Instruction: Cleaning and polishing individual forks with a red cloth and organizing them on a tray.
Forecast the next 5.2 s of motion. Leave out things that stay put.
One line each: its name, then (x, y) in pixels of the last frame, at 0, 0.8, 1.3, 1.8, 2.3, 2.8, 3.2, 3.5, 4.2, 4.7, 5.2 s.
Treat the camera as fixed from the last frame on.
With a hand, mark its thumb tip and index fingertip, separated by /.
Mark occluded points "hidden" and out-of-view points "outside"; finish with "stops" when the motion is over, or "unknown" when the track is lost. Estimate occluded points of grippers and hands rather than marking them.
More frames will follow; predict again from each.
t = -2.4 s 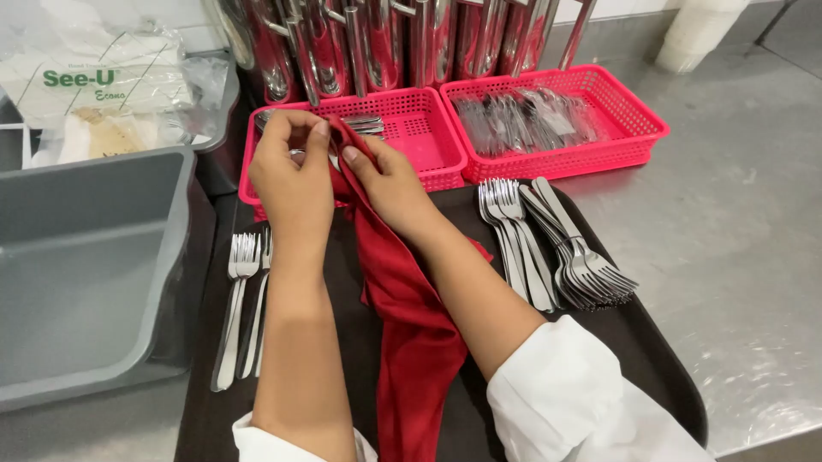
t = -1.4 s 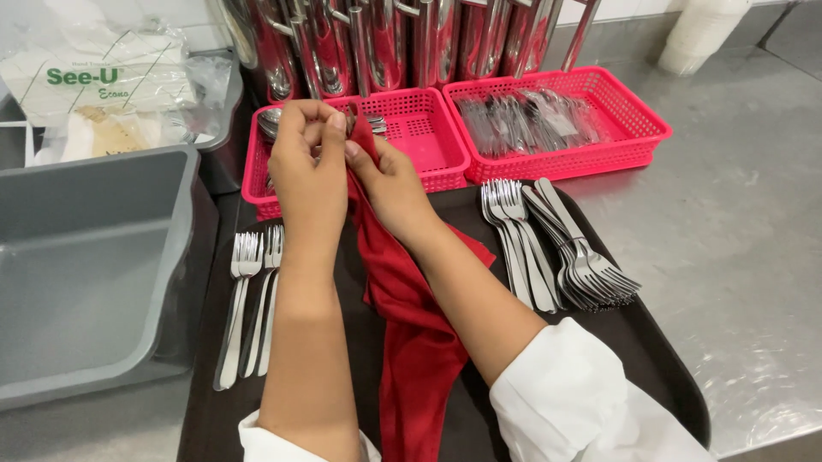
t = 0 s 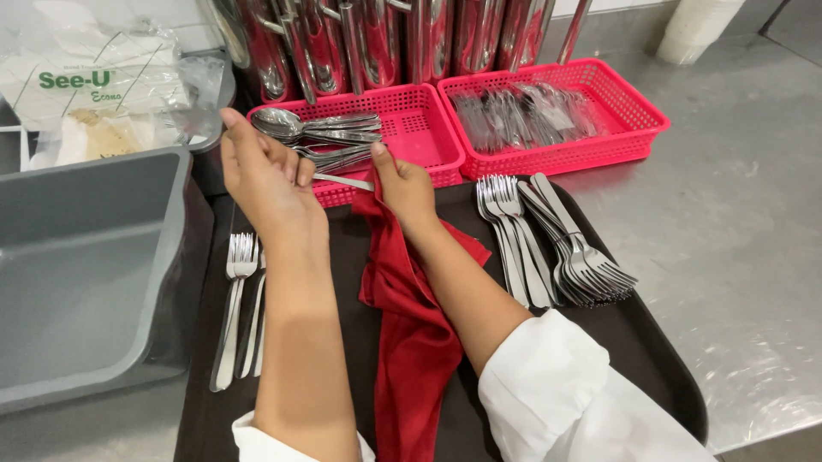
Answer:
red cloth: (411, 321) (410, 335) (411, 335) (411, 324) (412, 310) (415, 315) (410, 342) (410, 338) (410, 327) (415, 306) (408, 335)
steel fork: (331, 178) (330, 183) (323, 185) (327, 184) (340, 186) (306, 195) (305, 192) (303, 189) (332, 189) (312, 188) (323, 196)
left hand: (220, 112)/(261, 148) (271, 110)/(312, 166) (222, 116)/(277, 167) (198, 115)/(269, 172) (257, 101)/(304, 155) (159, 123)/(241, 177) (216, 112)/(279, 173) (205, 108)/(272, 175) (194, 124)/(279, 180) (147, 124)/(242, 180) (228, 120)/(300, 175)
right hand: (378, 150)/(381, 188) (333, 156)/(340, 188) (339, 163)/(353, 198) (379, 150)/(381, 198) (397, 123)/(377, 141) (384, 126)/(380, 156) (323, 160)/(311, 141) (315, 177)/(320, 202) (363, 169)/(373, 211) (462, 134)/(432, 150) (340, 165)/(352, 203)

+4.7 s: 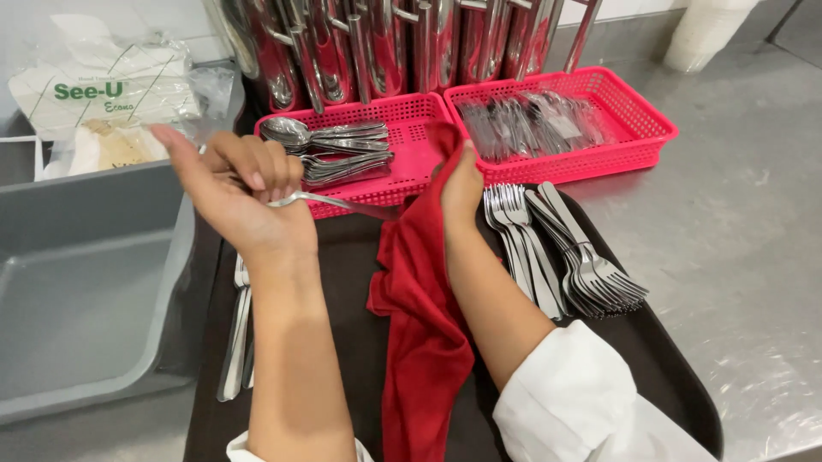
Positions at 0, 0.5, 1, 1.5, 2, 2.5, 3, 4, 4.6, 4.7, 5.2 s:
red cloth: (421, 314) (415, 344) (414, 334) (417, 321) (417, 345) (417, 339) (423, 344) (422, 320) (423, 338) (425, 340) (416, 314)
steel fork: (321, 199) (331, 205) (330, 201) (334, 199) (338, 209) (320, 213) (360, 140) (389, 162) (418, 173) (426, 180) (412, 165)
left hand: (161, 138)/(253, 191) (239, 132)/(309, 186) (192, 142)/(279, 191) (177, 129)/(263, 198) (235, 145)/(305, 194) (169, 155)/(255, 201) (369, 142)/(390, 123) (401, 175)/(408, 181) (417, 202)/(411, 201) (427, 191)/(421, 212) (375, 168)/(383, 177)
right hand: (468, 143)/(438, 158) (348, 174)/(359, 212) (366, 178)/(372, 211) (438, 155)/(435, 184) (353, 163)/(346, 193) (344, 189)/(363, 231) (411, 167)/(395, 197) (378, 171)/(364, 154) (446, 140)/(424, 171) (470, 133)/(443, 158) (396, 142)/(382, 139)

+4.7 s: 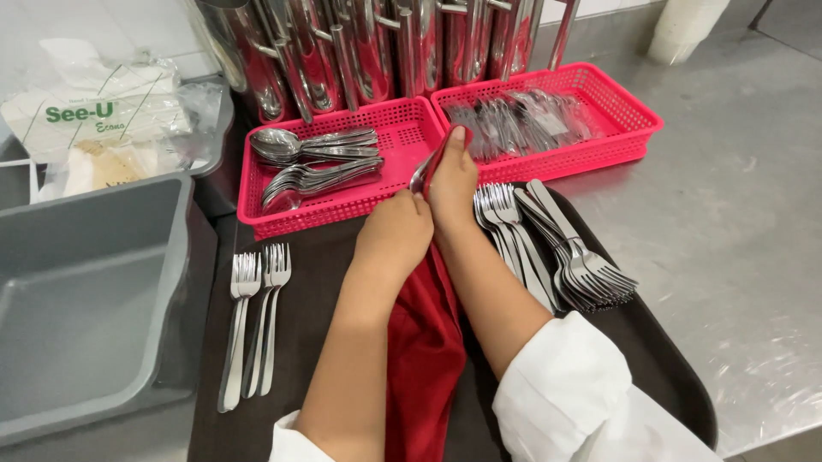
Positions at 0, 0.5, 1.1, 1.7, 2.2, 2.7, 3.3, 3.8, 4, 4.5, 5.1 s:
red cloth: (424, 340) (413, 314) (417, 321) (420, 336) (414, 315) (428, 327) (429, 331) (415, 313) stops
steel fork: (417, 182) (402, 168) (382, 149) (409, 180) (365, 147) (414, 174) hidden hidden hidden (395, 162) (394, 189)
left hand: (419, 193)/(414, 214) (366, 173)/(375, 181) (386, 169)/(396, 180) (411, 201)/(407, 196) (368, 170)/(378, 180) (413, 197)/(415, 204) (415, 211)/(408, 194) (375, 191)/(381, 183) (378, 198)/(381, 198) (394, 174)/(388, 201) (395, 192)/(394, 207)
right hand: (459, 134)/(434, 159) (385, 146)/(372, 143) (431, 135)/(404, 137) (420, 148)/(411, 160) (358, 155)/(354, 145) (433, 147)/(433, 150) (421, 145)/(420, 153) (374, 160)/(382, 145) (381, 162)/(391, 157) (465, 157)/(422, 159) (407, 157)/(390, 166)

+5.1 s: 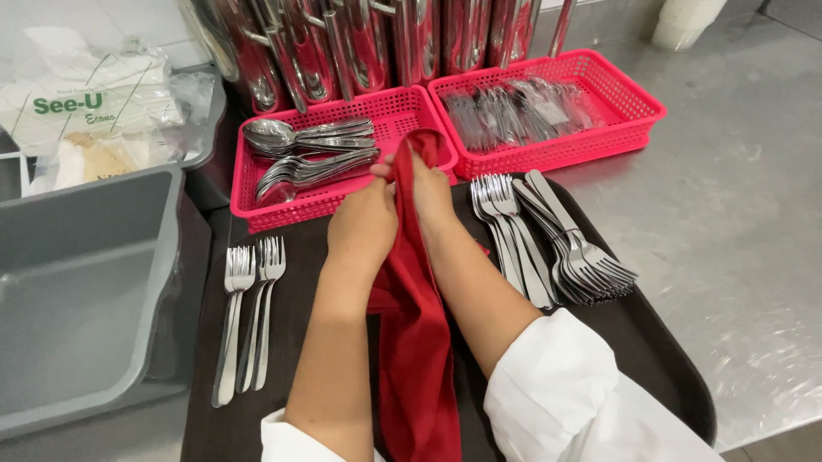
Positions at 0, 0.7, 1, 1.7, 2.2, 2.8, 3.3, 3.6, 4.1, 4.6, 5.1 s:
steel fork: (389, 182) (364, 196) (409, 191) (392, 126) (420, 116) (388, 124) (325, 163) (293, 177) (328, 152) (343, 152) (295, 173)
left hand: (390, 185)/(389, 200) (373, 186)/(378, 201) (404, 193)/(401, 213) (372, 185)/(388, 197) (416, 176)/(427, 189) (367, 175)/(386, 176) (320, 161)/(348, 164) (264, 146)/(297, 136) (329, 147)/(353, 139) (347, 147)/(365, 146) (266, 142)/(297, 128)
right hand: (402, 149)/(385, 159) (389, 152)/(391, 143) (449, 141)/(433, 150) (385, 149)/(370, 141) (385, 145)/(374, 144) (373, 147)/(360, 168) (341, 205)/(335, 214) (310, 215)/(313, 231) (347, 189)/(340, 206) (359, 183)/(348, 194) (325, 208)/(320, 223)

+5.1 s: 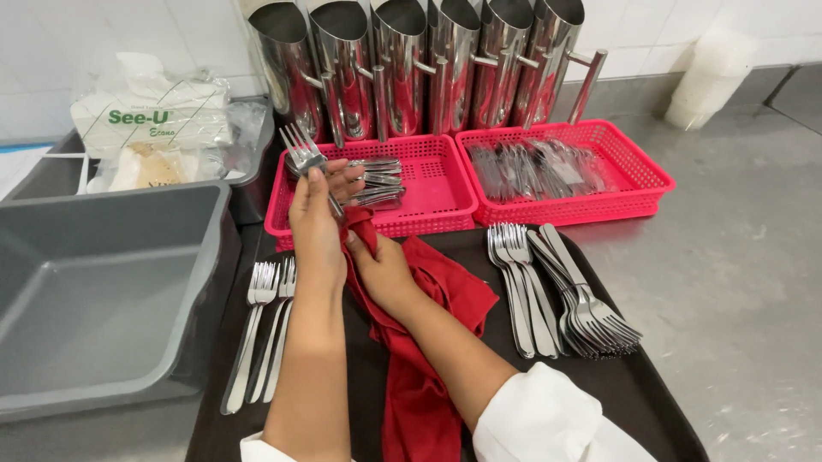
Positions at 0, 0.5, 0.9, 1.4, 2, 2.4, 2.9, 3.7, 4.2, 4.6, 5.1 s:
red cloth: (416, 353) (416, 349) (414, 349) (418, 325) (427, 335) (424, 330) (417, 340) (416, 342) (426, 342) (424, 339) (418, 343)
steel fork: (331, 200) (351, 176) (299, 201) (371, 216) (442, 230) (425, 246) (421, 227) (414, 193) (442, 183) (408, 176) (363, 191)
left hand: (314, 171)/(341, 161) (350, 176)/(376, 173) (267, 172)/(300, 158) (400, 214)/(414, 195) (441, 239)/(440, 245) (429, 244)/(430, 255) (397, 228)/(397, 218) (396, 232)/(391, 210) (432, 246)/(430, 257) (390, 238)/(385, 242) (363, 195)/(371, 199)
right hand: (351, 235)/(345, 248) (365, 222)/(354, 229) (341, 233)/(333, 227) (410, 192)/(402, 188) (478, 198)/(455, 220) (504, 195)/(471, 216) (390, 195)/(399, 188) (397, 201)/(397, 198) (428, 196)/(422, 201) (409, 199)/(401, 213) (364, 220)/(354, 222)

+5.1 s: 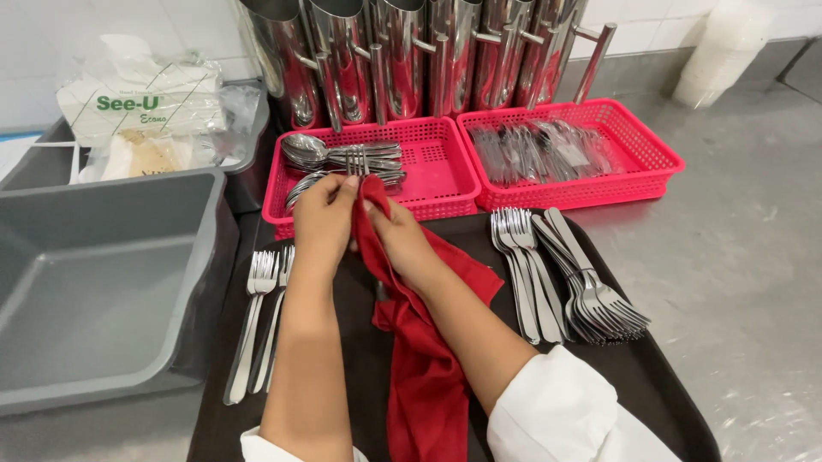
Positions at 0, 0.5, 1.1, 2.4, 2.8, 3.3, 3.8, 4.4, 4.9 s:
steel fork: (358, 177) (298, 192) (365, 173) (358, 183) (355, 179) (339, 192) (352, 191) (279, 190) (368, 152)
left hand: (357, 181)/(367, 186) (253, 161)/(266, 160) (367, 178)/(365, 178) (355, 167)/(378, 169) (345, 150)/(370, 146) (312, 150)/(346, 147) (344, 165)/(372, 168) (233, 146)/(277, 147) (347, 157)/(376, 149)
right hand: (360, 208)/(350, 210) (333, 229)/(322, 225) (361, 183)/(357, 199) (360, 188)/(356, 207) (364, 183)/(359, 210) (358, 211)/(361, 241) (357, 199)/(344, 215) (360, 219)/(351, 244) (384, 176)/(370, 165)

